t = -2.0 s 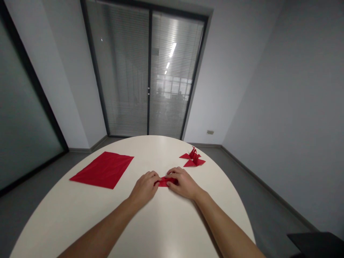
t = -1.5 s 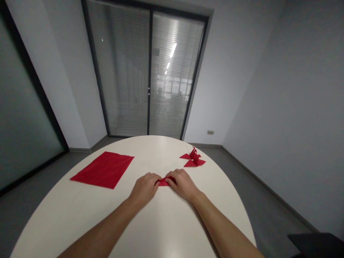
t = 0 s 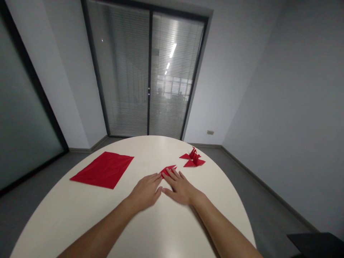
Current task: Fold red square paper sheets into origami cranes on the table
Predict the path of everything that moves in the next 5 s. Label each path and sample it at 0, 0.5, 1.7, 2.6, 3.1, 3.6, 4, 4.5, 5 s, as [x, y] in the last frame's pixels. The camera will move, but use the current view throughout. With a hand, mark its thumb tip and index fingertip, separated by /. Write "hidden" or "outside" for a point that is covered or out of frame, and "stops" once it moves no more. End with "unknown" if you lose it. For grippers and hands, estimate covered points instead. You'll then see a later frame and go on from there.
partly folded red paper: [165, 174] [164, 177] [162, 178] [163, 177] [163, 178] [164, 178] [164, 179] stops
left hand: [160, 188]/[164, 177] [162, 188]/[164, 186] [153, 181]/[157, 180] [153, 183]/[157, 181] [153, 181]/[156, 181] [158, 180]/[160, 178] [157, 180]/[161, 174] [157, 180]/[160, 180] [158, 181]/[161, 181]
right hand: [163, 190]/[162, 173] [166, 184]/[163, 172] [174, 177]/[170, 178] [176, 176]/[172, 178] [173, 177]/[172, 179] [172, 177]/[170, 179] [172, 176]/[170, 177] [170, 179]/[170, 181] [171, 180]/[168, 181]

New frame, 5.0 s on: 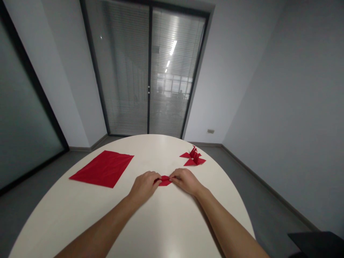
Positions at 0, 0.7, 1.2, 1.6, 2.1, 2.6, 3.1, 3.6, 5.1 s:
right hand: [171, 179]/[168, 180] [174, 178]/[171, 179] [180, 180]/[176, 182] [170, 181]/[168, 178] [173, 178]/[169, 180] [174, 179]/[170, 178] [171, 179]/[168, 179] [175, 179]/[168, 182] [175, 182]/[165, 179]

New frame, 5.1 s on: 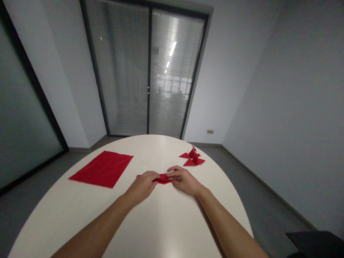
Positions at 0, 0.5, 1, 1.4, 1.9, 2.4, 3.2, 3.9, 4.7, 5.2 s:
left hand: [156, 181]/[162, 179] [158, 182]/[165, 178] [153, 179]/[162, 172] [153, 176]/[160, 173] [157, 176]/[160, 175] [157, 174]/[159, 175] [156, 173]/[159, 173] [158, 176]/[161, 176] [156, 176]/[159, 176] [160, 177]/[162, 178]
right hand: [175, 181]/[165, 178] [172, 178]/[168, 179] [172, 175]/[169, 174] [170, 178]/[168, 176] [169, 177]/[168, 178] [168, 176]/[167, 176] [170, 173]/[172, 169] [167, 176]/[167, 174] [172, 177]/[170, 173] [168, 180]/[165, 173]

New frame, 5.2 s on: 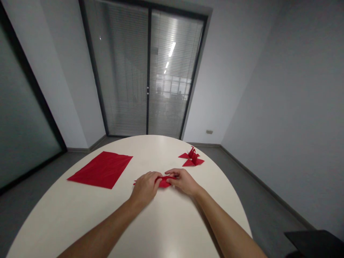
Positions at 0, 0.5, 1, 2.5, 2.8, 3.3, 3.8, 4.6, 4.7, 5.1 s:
partly folded red paper: [164, 182] [162, 181] [164, 182] [163, 184] [164, 183] [164, 181] [167, 173] [165, 177] stops
left hand: [159, 179]/[162, 179] [156, 178]/[159, 177] [159, 178]/[162, 179] [157, 181]/[161, 182] [159, 184]/[162, 185] [157, 191]/[160, 193] [162, 196]/[165, 187] [163, 193]/[164, 190] [163, 191]/[166, 187] [163, 192]/[167, 182]
right hand: [167, 181]/[164, 174] [171, 178]/[170, 171] [167, 178]/[165, 174] [167, 180]/[164, 181] [168, 181]/[164, 181] [172, 185]/[166, 185] [165, 189]/[160, 174] [166, 187]/[165, 173] [167, 186]/[166, 172] [168, 184]/[166, 172]

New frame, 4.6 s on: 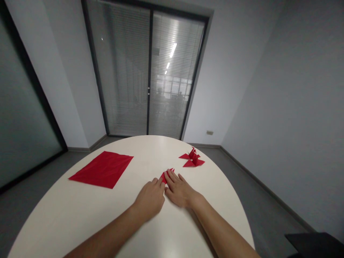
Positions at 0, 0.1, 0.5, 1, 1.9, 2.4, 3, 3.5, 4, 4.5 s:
left hand: [162, 194]/[163, 191] [161, 192]/[165, 188] [161, 193]/[166, 182] [162, 193]/[165, 181] [158, 188]/[164, 185] [154, 186]/[161, 185] [155, 187]/[164, 185] [163, 192]/[167, 184] stops
right hand: [165, 188]/[164, 173] [165, 186]/[165, 173] [167, 185]/[165, 172] [168, 181]/[169, 169] [174, 176]/[171, 168] [173, 178]/[166, 178] [177, 180]/[169, 183] [173, 182]/[168, 182] [171, 185]/[167, 177] [169, 185]/[170, 174]

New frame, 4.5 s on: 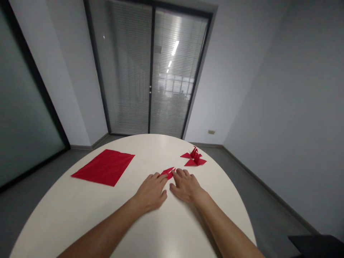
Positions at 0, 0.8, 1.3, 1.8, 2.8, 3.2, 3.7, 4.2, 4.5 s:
left hand: [166, 191]/[169, 182] [166, 192]/[171, 181] [165, 192]/[169, 182] [166, 192]/[171, 181] [157, 180]/[161, 178] [156, 179]/[159, 177] [159, 182]/[160, 180] [158, 180]/[161, 180] [158, 179]/[161, 178]
right hand: [171, 183]/[172, 172] [173, 178]/[176, 169] [169, 180]/[165, 171] [171, 180]/[170, 167] [172, 180]/[172, 170] [168, 182]/[164, 173] [168, 179]/[165, 175] [170, 177]/[167, 177] [171, 176]/[169, 177]

